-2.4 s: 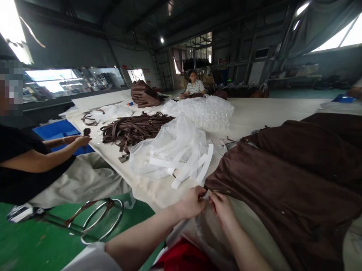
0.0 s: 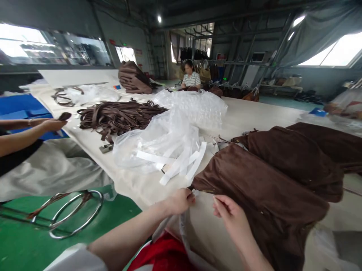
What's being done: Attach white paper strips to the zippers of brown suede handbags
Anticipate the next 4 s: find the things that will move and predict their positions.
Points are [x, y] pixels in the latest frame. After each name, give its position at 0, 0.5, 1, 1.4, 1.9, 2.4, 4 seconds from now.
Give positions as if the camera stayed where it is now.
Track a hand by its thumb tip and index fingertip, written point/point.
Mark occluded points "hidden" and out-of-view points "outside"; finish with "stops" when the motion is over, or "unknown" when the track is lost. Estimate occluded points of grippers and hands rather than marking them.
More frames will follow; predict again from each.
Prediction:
long white paper strip: [167, 221] [169, 222] [170, 221] [173, 224] [161, 205] [182, 214] [184, 227]
right hand: [219, 202]/[216, 201] [194, 196]/[197, 203] [192, 203]/[191, 206] [191, 202]/[193, 208] [196, 196]/[196, 211] [195, 204]/[197, 212] [196, 200]/[196, 208]

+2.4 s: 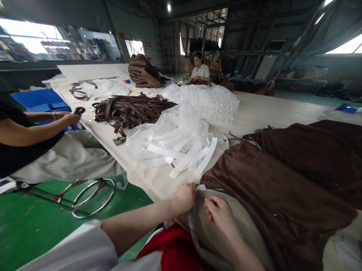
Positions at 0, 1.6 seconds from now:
long white paper strip: [191, 207] [194, 220]
left hand: [195, 194]/[195, 195] [200, 200]/[201, 202]

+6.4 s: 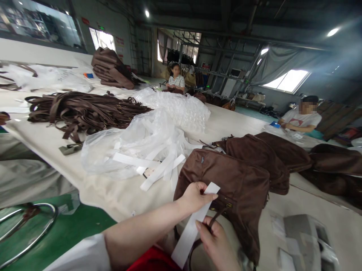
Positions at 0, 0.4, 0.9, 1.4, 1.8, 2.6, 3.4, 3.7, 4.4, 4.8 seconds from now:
long white paper strip: [195, 224] [177, 234] [174, 243] [176, 244] [177, 244] [197, 228] [196, 256] [195, 255] [189, 246] [193, 240]
left hand: [217, 196]/[208, 197] [204, 210]/[195, 215] [199, 231]/[190, 229] [203, 237]/[192, 235] [204, 237]/[191, 234] [225, 216]/[208, 221] [234, 230]/[216, 235] [230, 226]/[212, 230] [223, 217]/[206, 222] [221, 217]/[204, 221]
right hand: [196, 221]/[196, 231] [230, 215]/[226, 211] [244, 211]/[240, 206] [244, 210]/[240, 206] [240, 210]/[237, 205] [239, 208]/[226, 203] unknown

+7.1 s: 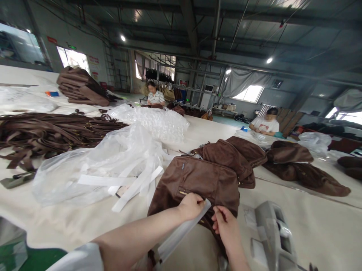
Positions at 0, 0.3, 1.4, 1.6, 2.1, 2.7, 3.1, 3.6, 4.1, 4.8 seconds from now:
long white paper strip: [184, 229] [185, 229] [183, 230] [182, 231] [175, 232] [174, 231] [174, 233] [176, 237] [177, 240] [177, 244]
left hand: [206, 202]/[203, 212] [206, 203]/[205, 209] [206, 211]/[204, 216] [209, 205]/[206, 215] [208, 211]/[203, 217] [205, 212]/[199, 217] [205, 212]/[200, 222] [198, 217]/[196, 225] [202, 211]/[197, 223] [200, 209]/[197, 225]
right hand: [215, 209]/[211, 211] [209, 206]/[207, 212] [207, 208]/[207, 212] [207, 209]/[207, 212] [254, 225]/[254, 226] outside outside [206, 215]/[207, 222] [200, 218]/[200, 222] [199, 215]/[200, 224]

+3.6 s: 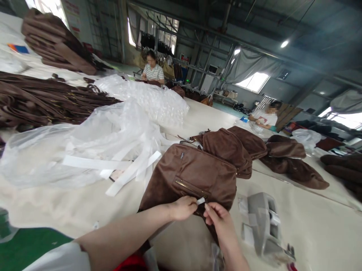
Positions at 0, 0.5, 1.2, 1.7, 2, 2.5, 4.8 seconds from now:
long white paper strip: [173, 222] [174, 224] [173, 228] [170, 240] [171, 241] [175, 238] [224, 192]
left hand: [197, 205]/[194, 213] [201, 200]/[195, 211] [199, 199]/[195, 213] [193, 215]/[196, 208] [194, 219]/[196, 211] [199, 206]/[196, 212] [153, 157]/[153, 170]
right hand: [206, 206]/[205, 211] [199, 207]/[197, 210] [197, 203]/[197, 211] [199, 202]/[199, 216] [199, 205]/[199, 215] [199, 205]/[199, 216] unknown

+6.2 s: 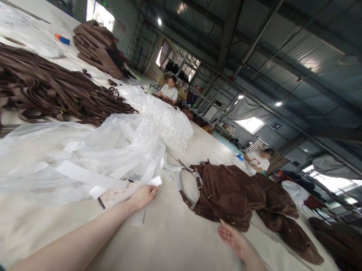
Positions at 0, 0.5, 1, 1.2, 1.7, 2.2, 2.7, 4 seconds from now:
brown suede handbag: [225, 194] [245, 188] [204, 258] [196, 257] [214, 268] stops
left hand: [159, 186]/[153, 198] [158, 189]/[153, 199] [159, 188]/[156, 198] [161, 190]/[158, 199] [167, 195]/[161, 197] [178, 210]/[177, 196] outside outside
right hand: [223, 220]/[222, 224] [250, 193]/[248, 188] outside outside outside outside outside outside

